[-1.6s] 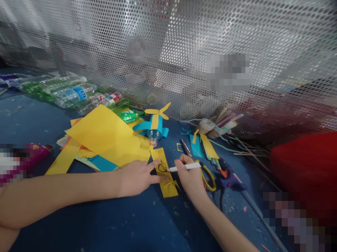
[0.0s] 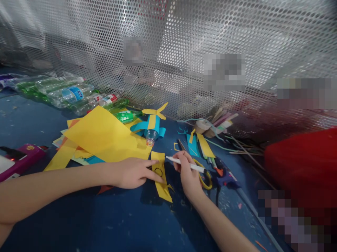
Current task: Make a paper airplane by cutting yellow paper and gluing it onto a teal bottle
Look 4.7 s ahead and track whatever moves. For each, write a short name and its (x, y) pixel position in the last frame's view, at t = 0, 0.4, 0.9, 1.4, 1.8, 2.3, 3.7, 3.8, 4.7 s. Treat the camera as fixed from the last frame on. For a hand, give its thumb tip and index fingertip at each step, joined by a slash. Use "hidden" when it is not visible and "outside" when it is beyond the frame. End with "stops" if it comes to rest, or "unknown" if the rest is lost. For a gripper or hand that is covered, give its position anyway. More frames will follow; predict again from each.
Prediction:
white marker pen: (186, 165) (179, 166) (174, 166) (173, 166) (173, 166) (174, 167) (172, 163) (172, 162) (177, 161)
left hand: (147, 176)/(163, 181) (139, 180)/(162, 185) stops
right hand: (178, 152)/(177, 161) (169, 157)/(176, 165) (163, 159)/(171, 167) (163, 159)/(171, 167) (163, 159)/(171, 167) (164, 159)/(172, 167) (160, 155)/(165, 160) (160, 155)/(165, 160) (166, 153)/(170, 155)

